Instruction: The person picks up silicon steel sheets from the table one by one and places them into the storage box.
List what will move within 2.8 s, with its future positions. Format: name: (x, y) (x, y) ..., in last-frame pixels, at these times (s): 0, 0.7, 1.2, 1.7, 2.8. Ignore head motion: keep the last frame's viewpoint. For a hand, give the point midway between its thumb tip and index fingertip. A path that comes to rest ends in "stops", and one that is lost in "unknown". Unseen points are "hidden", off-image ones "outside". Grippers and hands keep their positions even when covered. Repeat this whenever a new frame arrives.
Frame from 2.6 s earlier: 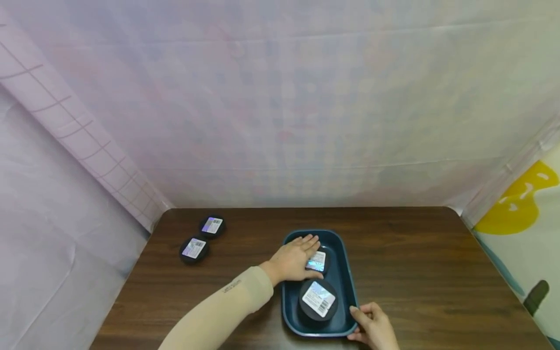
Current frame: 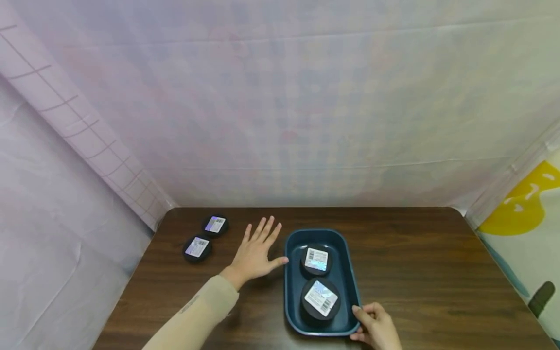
left hand: (281, 240) (265, 237) (253, 235) (241, 236) (209, 235)

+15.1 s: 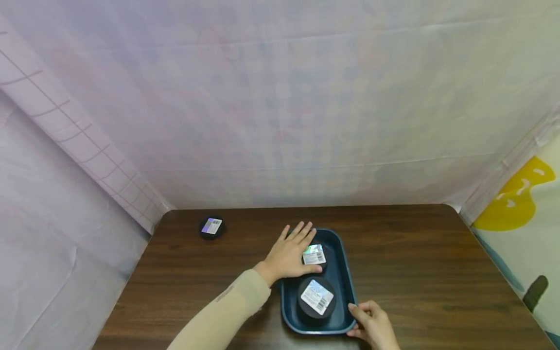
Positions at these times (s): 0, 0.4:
left hand: (315, 247) (301, 243)

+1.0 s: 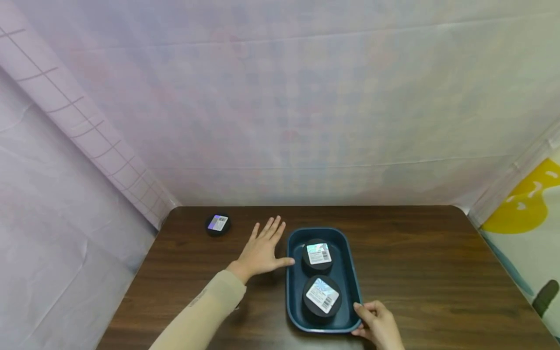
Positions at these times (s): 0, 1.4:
left hand: (287, 240) (260, 235)

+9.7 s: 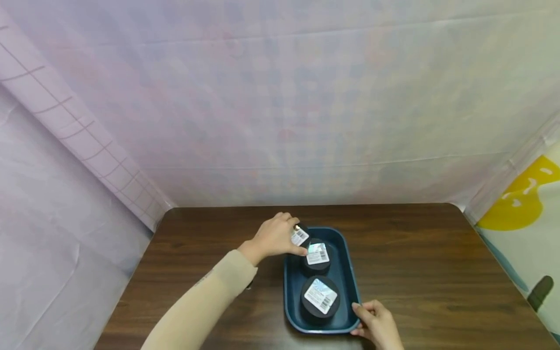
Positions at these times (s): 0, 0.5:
black round disc with white label: (297, 236) (310, 241)
left hand: (301, 236) (313, 241)

